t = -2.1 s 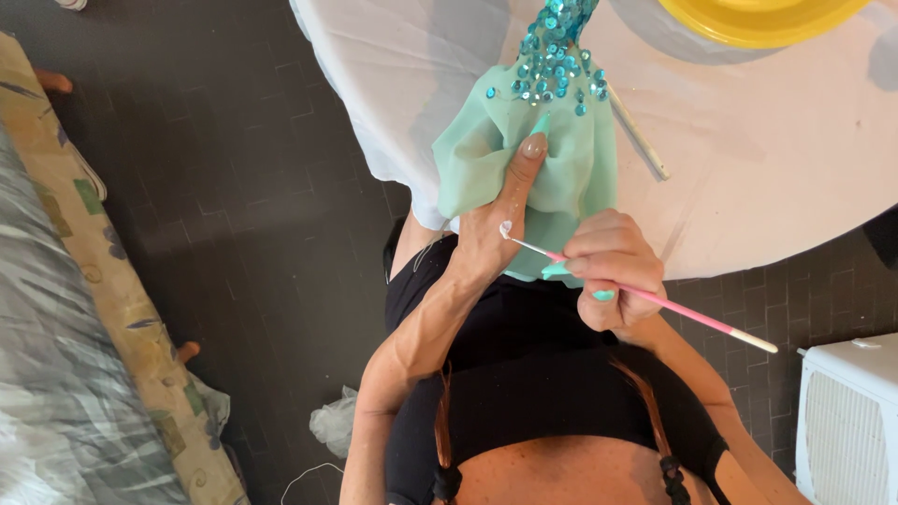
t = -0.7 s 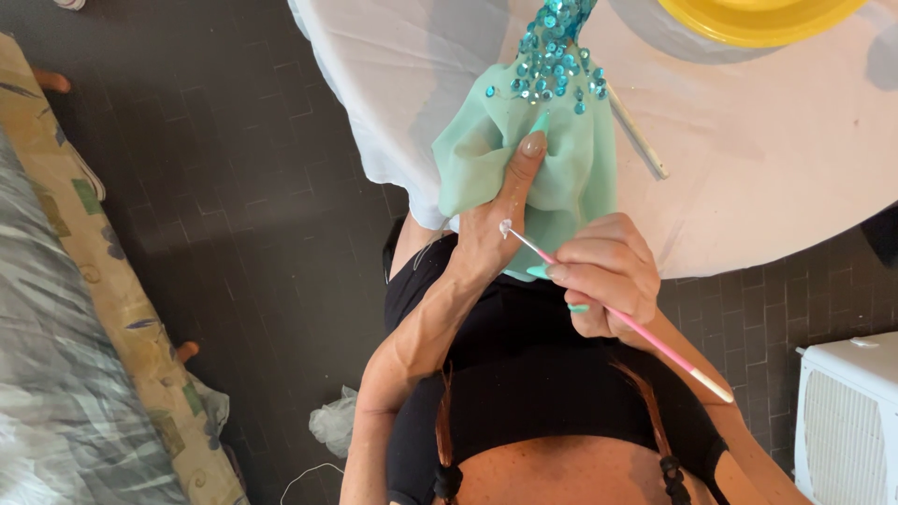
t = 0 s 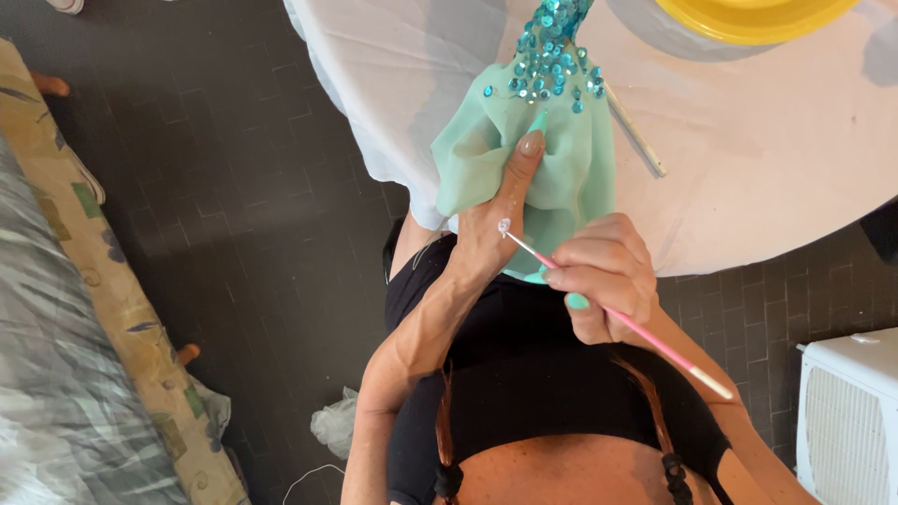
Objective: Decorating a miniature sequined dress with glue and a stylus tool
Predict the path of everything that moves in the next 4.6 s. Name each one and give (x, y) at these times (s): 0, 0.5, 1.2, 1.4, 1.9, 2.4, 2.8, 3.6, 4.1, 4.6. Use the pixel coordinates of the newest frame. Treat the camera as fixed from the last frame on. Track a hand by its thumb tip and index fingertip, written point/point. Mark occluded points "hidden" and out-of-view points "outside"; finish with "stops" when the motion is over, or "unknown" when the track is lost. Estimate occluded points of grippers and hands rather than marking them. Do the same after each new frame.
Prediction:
pink-handled thin brush: (617, 314) (623, 315) (622, 308) (777, 216) (843, 21) (772, 60) (768, 64) (756, 69) (667, 158) (660, 202)
left hand: (549, 131)/(542, 100) (550, 132)/(538, 103) (549, 137)/(526, 100) (531, 137)/(539, 102) (530, 143)/(527, 106) (524, 143)/(527, 110) (531, 139)/(534, 105) (531, 139)/(535, 101) (535, 138)/(527, 104) (552, 109)/(540, 111)
right hand: (571, 302)/(550, 277) (582, 304)/(558, 278) (575, 301)/(547, 276) (814, 173)/(718, 151) outside (688, 40)/(678, 34) (661, 42)/(639, 61) (660, 43)/(634, 57) (591, 184)/(576, 174) (558, 224)/(555, 208)

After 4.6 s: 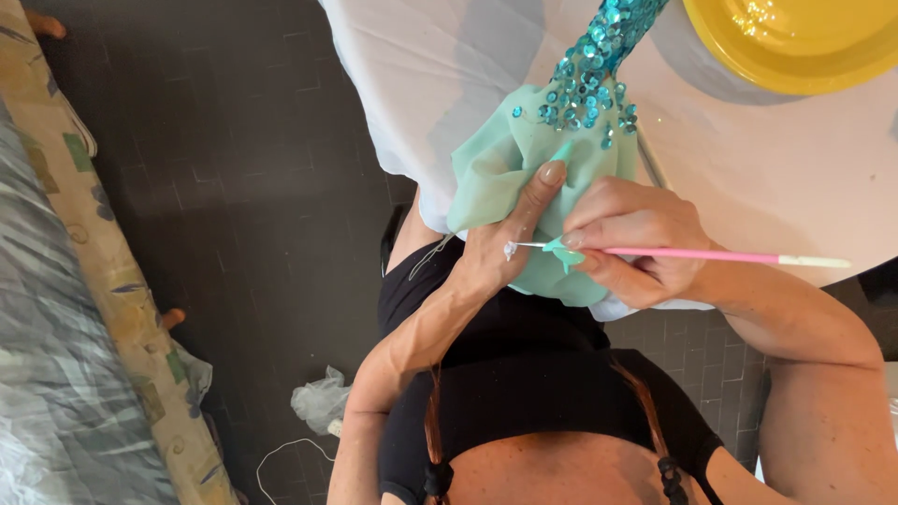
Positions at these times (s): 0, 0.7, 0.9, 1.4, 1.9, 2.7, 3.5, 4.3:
pink-handled thin brush: (679, 252) (688, 245) (688, 246) (693, 278) (678, 290) (673, 301) (815, 91) (789, 134)
left hand: (580, 142)/(563, 133) (579, 144)/(567, 131) (575, 149)/(561, 135) (576, 150)/(567, 139) (576, 153)/(570, 144) (578, 141)/(571, 141) (555, 167)/(557, 130) (556, 167)/(552, 127)
right hand: (571, 259)/(570, 243) (576, 257)/(574, 243) (575, 254)/(573, 240) (587, 279)/(571, 265) (576, 289)/(558, 272) (559, 284)/(555, 270) (734, 66)/(747, 56) (702, 98)/(706, 93)

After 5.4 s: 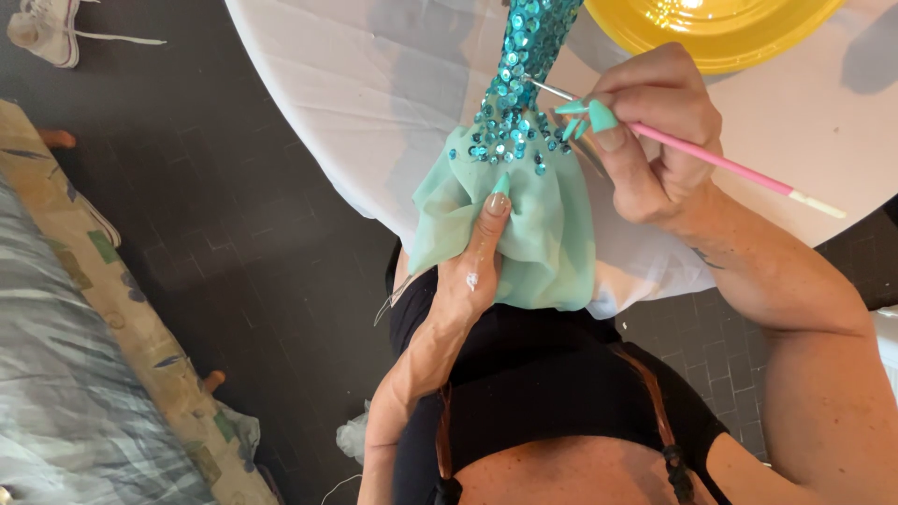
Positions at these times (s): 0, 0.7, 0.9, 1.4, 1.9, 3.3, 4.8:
pink-handled thin brush: (682, 146) (712, 161) (668, 251) (637, 290) (664, 256) (700, 132) (713, 138)
right hand: (606, 120)/(604, 112) (630, 130)/(614, 132) (591, 259)/(598, 270) (547, 294)/(529, 280) (580, 279)/(549, 264) (625, 106)/(595, 107) (703, 139)/(715, 136)

